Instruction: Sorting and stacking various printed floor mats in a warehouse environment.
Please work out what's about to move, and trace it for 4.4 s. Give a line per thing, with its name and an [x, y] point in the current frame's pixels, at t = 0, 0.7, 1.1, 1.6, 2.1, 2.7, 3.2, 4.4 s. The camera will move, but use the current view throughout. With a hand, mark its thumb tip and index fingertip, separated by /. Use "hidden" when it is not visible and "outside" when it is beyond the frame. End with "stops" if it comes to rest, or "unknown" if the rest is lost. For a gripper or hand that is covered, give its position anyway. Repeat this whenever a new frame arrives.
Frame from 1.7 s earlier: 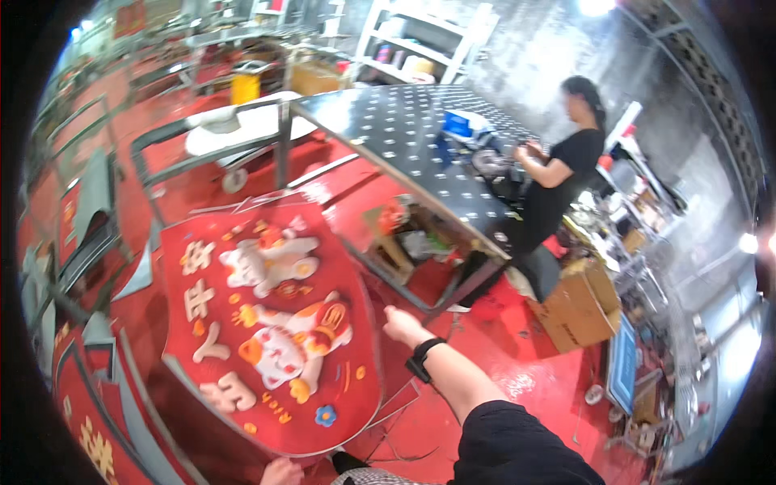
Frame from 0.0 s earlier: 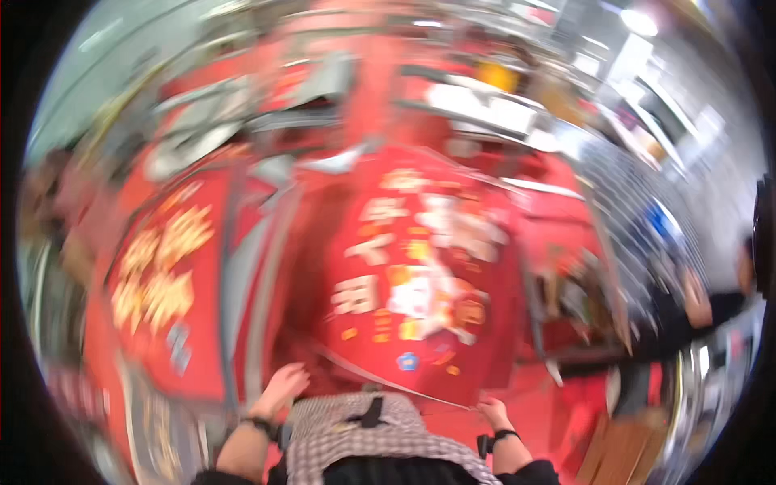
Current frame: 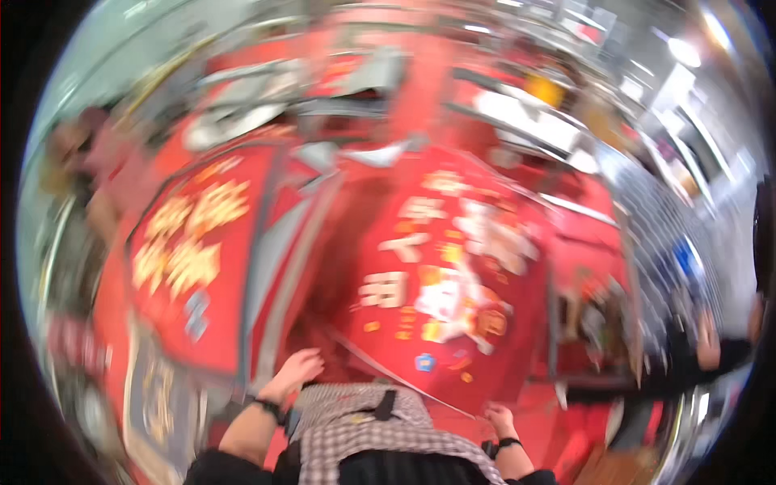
red mat with lucky cats: [443, 279] [381, 258] stops
plain red mat with a yellow label: hidden hidden hidden [219, 325] [219, 325] [219, 325] [164, 290] [284, 247]
left hand: [316, 361]/[317, 352] [228, 441]/[228, 436] [199, 426]/[199, 423] [199, 430]/[199, 429] [211, 424]/[213, 424] [217, 456]/[222, 454] [219, 457]/[222, 454] [237, 364]/[238, 358]
right hand: [487, 413]/[485, 409] [344, 309]/[342, 305] [287, 323]/[286, 321] [300, 300]/[301, 301] [262, 286]/[265, 288] [238, 347]/[250, 346] [204, 320]/[208, 325] [395, 232]/[411, 232]

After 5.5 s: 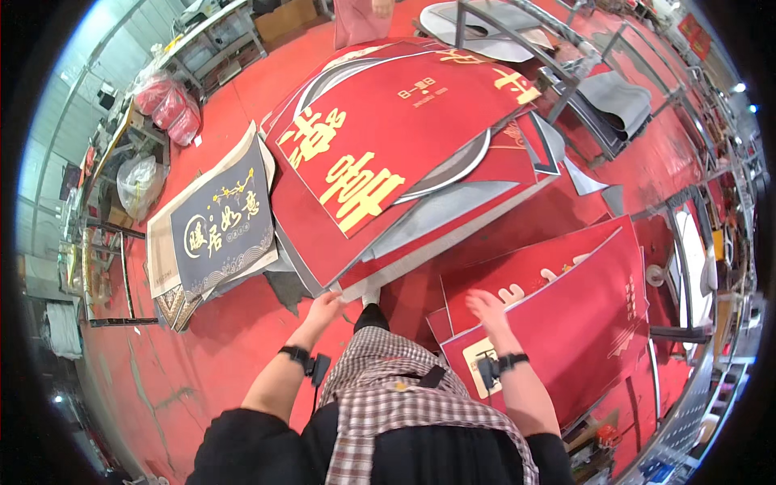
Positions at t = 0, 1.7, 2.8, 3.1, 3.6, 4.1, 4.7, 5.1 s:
red mat with large gold characters at both ends: [394, 127] [557, 370] [565, 317] stops
round white mat: hidden [352, 211] [352, 211] [344, 105] [310, 67] hidden hidden hidden
red Good Fortune Welcome Home mat: hidden [327, 225] [327, 225] [327, 225] [327, 225] [327, 225] [365, 159] [361, 156]
left hand: [340, 301]/[343, 294] [472, 341]/[471, 334] [257, 281]/[262, 279] [255, 299]/[260, 301] [275, 272]/[280, 272] [271, 287]/[276, 288] [282, 281]/[286, 282] [276, 291]/[280, 293]
right hand: [473, 299]/[470, 293] [504, 437]/[499, 438] [399, 214]/[403, 217] [415, 203]/[412, 205] [447, 102]/[452, 104] [390, 257]/[390, 258] [367, 243]/[390, 242] [373, 220]/[372, 232]

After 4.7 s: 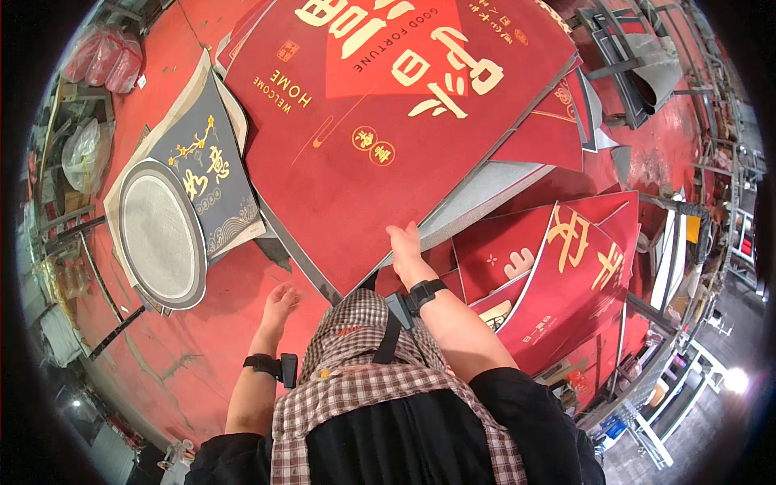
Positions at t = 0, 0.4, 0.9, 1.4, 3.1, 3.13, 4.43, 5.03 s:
red Good Fortune Welcome Home mat: [382, 115] [380, 116] [421, 152] [583, 311] [552, 309] stops
dark striped mat with gold characters: hidden hidden hidden hidden [384, 127] [384, 127] [386, 114] [202, 185]
left hand: [291, 290]/[292, 284] [285, 299]/[286, 295] [243, 241]/[277, 230] [514, 353]/[505, 351] [275, 304]/[279, 296] [278, 308]/[281, 300] [248, 210]/[225, 174] [103, 282]/[95, 265]
right hand: [386, 228]/[410, 219] [398, 207]/[393, 215] [536, 229]/[523, 226] [609, 400]/[609, 395] [436, 238]/[436, 234] [429, 238]/[429, 234] [436, 268]/[423, 270] [280, 312]/[282, 309]

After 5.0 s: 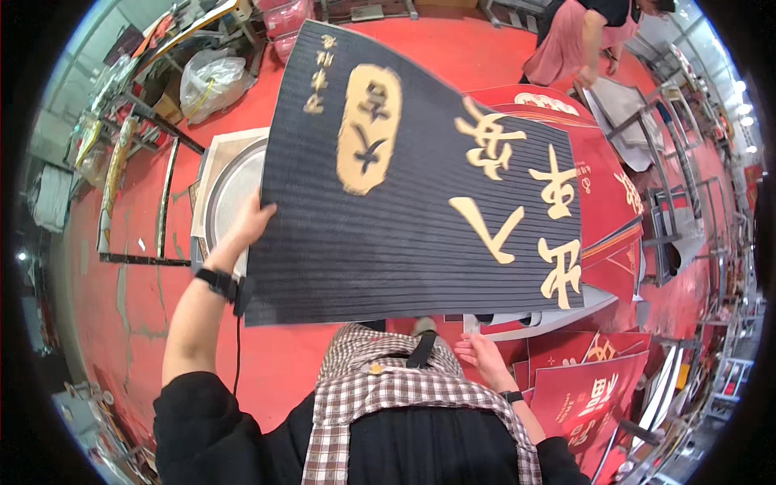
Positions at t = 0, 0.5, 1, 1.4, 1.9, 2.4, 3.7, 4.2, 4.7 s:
dark striped mat with gold characters: [406, 206] [381, 217] [299, 183] [320, 187] [306, 191] [307, 204] stops
red Marry Me mat with rings: [597, 182] [597, 182] [597, 182] [597, 182] [597, 182] [597, 182] [597, 182] [597, 182] [554, 249]
left hand: [279, 205]/[279, 181] [223, 169]/[226, 154] [124, 189]/[120, 178] [301, 256]/[308, 238] [396, 298]/[398, 285] [439, 295]/[440, 284] [516, 434]/[525, 419] [510, 446]/[535, 426] [452, 349]/[440, 331]
right hand: [475, 336]/[465, 336] [464, 362]/[460, 361] [374, 330]/[376, 333] [408, 367]/[407, 368] [466, 444]/[464, 444] [493, 424]/[489, 419] [588, 415]/[583, 413] [581, 437]/[573, 432] [540, 363]/[540, 363]

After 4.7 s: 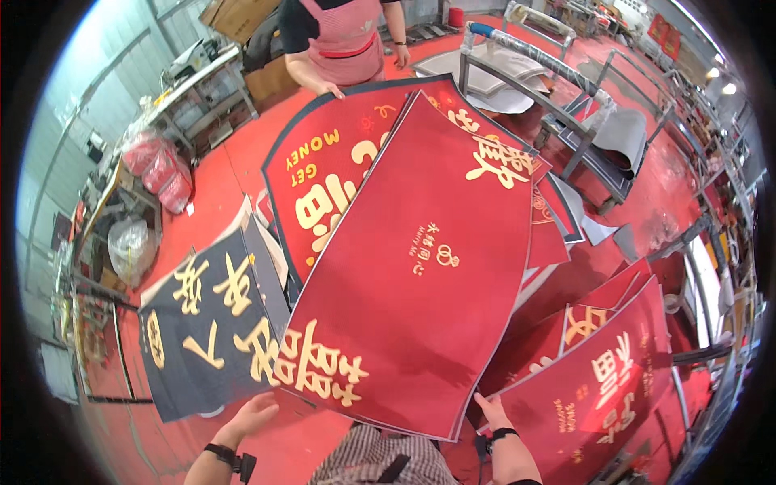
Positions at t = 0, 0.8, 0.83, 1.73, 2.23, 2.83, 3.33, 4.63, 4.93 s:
red Marry Me mat with rings: [412, 261] [433, 269] [430, 266] [587, 341] [603, 417] [606, 408] stops
red Welcome Home mat with ornate floral border: hidden hidden hidden [395, 218] [395, 218] [395, 218] [377, 201] [373, 195] [367, 180]
left hand: [280, 416]/[278, 401] [310, 322]/[307, 317] [309, 321]/[305, 315] [458, 405]/[461, 390] outside/[516, 471] [315, 370]/[318, 367] [332, 305]/[329, 314] [320, 285]/[320, 286] [324, 264]/[320, 264]
right hand: [476, 394]/[491, 389] [482, 381]/[488, 379] [483, 383]/[489, 381] [630, 478]/[645, 465] outside [502, 408]/[501, 401] [456, 404]/[458, 401] [444, 398]/[444, 395] [418, 372]/[420, 367]

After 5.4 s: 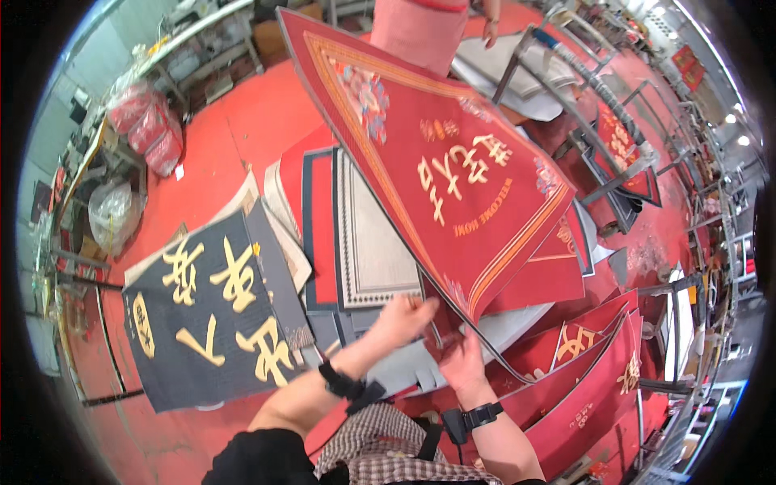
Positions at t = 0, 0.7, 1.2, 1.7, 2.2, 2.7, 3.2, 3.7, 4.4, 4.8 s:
red Welcome Home mat with ornate floral border: [455, 188] [487, 311] [516, 341] [565, 431] [549, 448] [529, 430] outside [603, 443] [577, 430] [577, 430]
red mat with round gold double-happiness medallion: [495, 333] hidden hidden outside [577, 456] [577, 456] hidden hidden hidden hidden
left hand: [433, 302]/[422, 324] [389, 327]/[402, 325] [374, 317]/[379, 320] [546, 417]/[560, 403] [551, 441]/[560, 430] [524, 452]/[551, 430] [649, 451]/[677, 439] [569, 445]/[574, 441] [378, 448]/[374, 427] [365, 445]/[360, 428]
right hand: [466, 325]/[446, 319] [549, 438]/[555, 420] [552, 444]/[553, 426] outside outside [520, 474]/[517, 470] unknown

